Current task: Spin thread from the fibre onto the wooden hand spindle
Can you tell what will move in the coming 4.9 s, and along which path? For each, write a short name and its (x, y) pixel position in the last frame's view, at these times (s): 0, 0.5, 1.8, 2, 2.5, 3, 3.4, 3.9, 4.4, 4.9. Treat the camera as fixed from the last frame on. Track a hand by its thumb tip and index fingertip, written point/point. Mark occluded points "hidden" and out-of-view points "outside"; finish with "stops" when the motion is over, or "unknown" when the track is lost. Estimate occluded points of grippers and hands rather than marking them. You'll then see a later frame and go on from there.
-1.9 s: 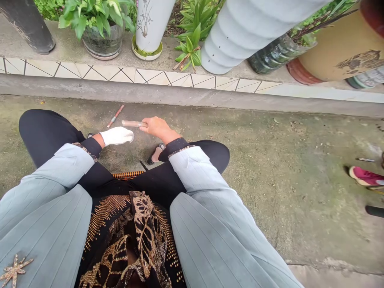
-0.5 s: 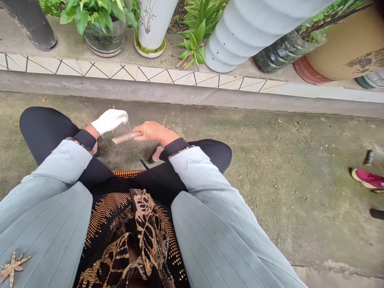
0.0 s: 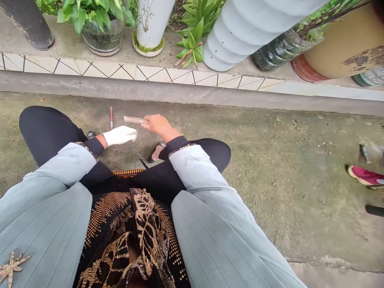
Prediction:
pale wooden hand spindle: (144, 121) (145, 111) (143, 120) (138, 131) (149, 106) (142, 126) (135, 132) (141, 122) (137, 133) (146, 113)
small reddish thread bobbin: (111, 118) (110, 114) (102, 122) (103, 127) (104, 130) (102, 138) (105, 141) (99, 132) (105, 143) (109, 149)
left hand: (135, 136)/(132, 140) (133, 124)/(131, 130) (133, 130)/(130, 135) (130, 129)/(128, 132) (136, 126)/(134, 133) (134, 129)/(130, 134) (131, 125)/(128, 130) (136, 133)/(133, 138) (132, 129)/(131, 132) (137, 135)/(135, 138)
right hand: (142, 125)/(144, 124) (140, 115)/(138, 117) (141, 124)/(143, 123) (139, 134)/(140, 133) (144, 109)/(144, 113) (142, 130)/(143, 129) (137, 136)/(135, 135) (140, 126)/(142, 125) (138, 136)/(138, 135) (142, 114)/(146, 118)

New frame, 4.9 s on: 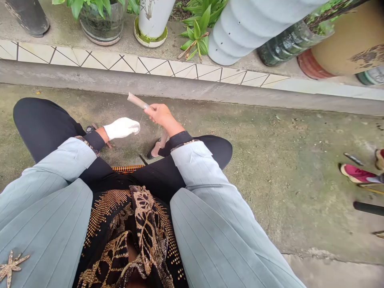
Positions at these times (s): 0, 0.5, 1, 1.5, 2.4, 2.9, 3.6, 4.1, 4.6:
pale wooden hand spindle: (148, 108) (139, 131) (151, 103) (140, 130) (149, 110) (139, 134) (149, 109) (141, 132) (152, 102)
left hand: (137, 130)/(135, 134) (129, 125)/(128, 126) (139, 133)/(135, 138) (132, 126)/(128, 131) (137, 134)/(134, 139) (129, 122)/(126, 127) (138, 134)/(134, 139) (131, 129)/(129, 133) (136, 130)/(134, 135)
right hand: (143, 109)/(147, 113) (139, 135)/(139, 135) (146, 104)/(148, 108) (141, 133)/(141, 132) (146, 113)/(148, 113) (139, 138)/(138, 136) (146, 112)/(149, 113) (143, 135)/(143, 134) (147, 101)/(151, 108)

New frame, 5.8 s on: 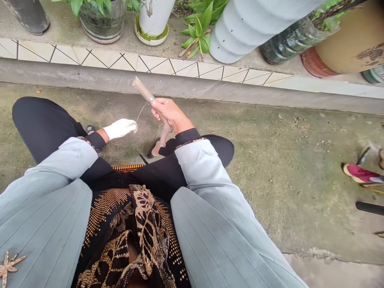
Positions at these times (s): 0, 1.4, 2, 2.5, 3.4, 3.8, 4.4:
pale wooden hand spindle: (152, 101) (150, 99) (129, 112) (151, 87) (149, 100) (142, 99) (145, 110)
small reddish thread bobbin: hidden (109, 141) (103, 131) (103, 126) (105, 126) (108, 121) (111, 123)
left hand: (137, 126)/(135, 132) (136, 126)/(133, 132) (129, 104)/(123, 108) (135, 106)/(132, 112) (133, 108)/(128, 110) (136, 100)/(132, 105) (138, 109)/(134, 113)
right hand: (147, 101)/(151, 107) (144, 100)/(148, 106) (135, 116)/(133, 115) (146, 83)/(149, 94) (146, 103)/(149, 104) (142, 105)/(144, 108) (147, 113)/(148, 113)

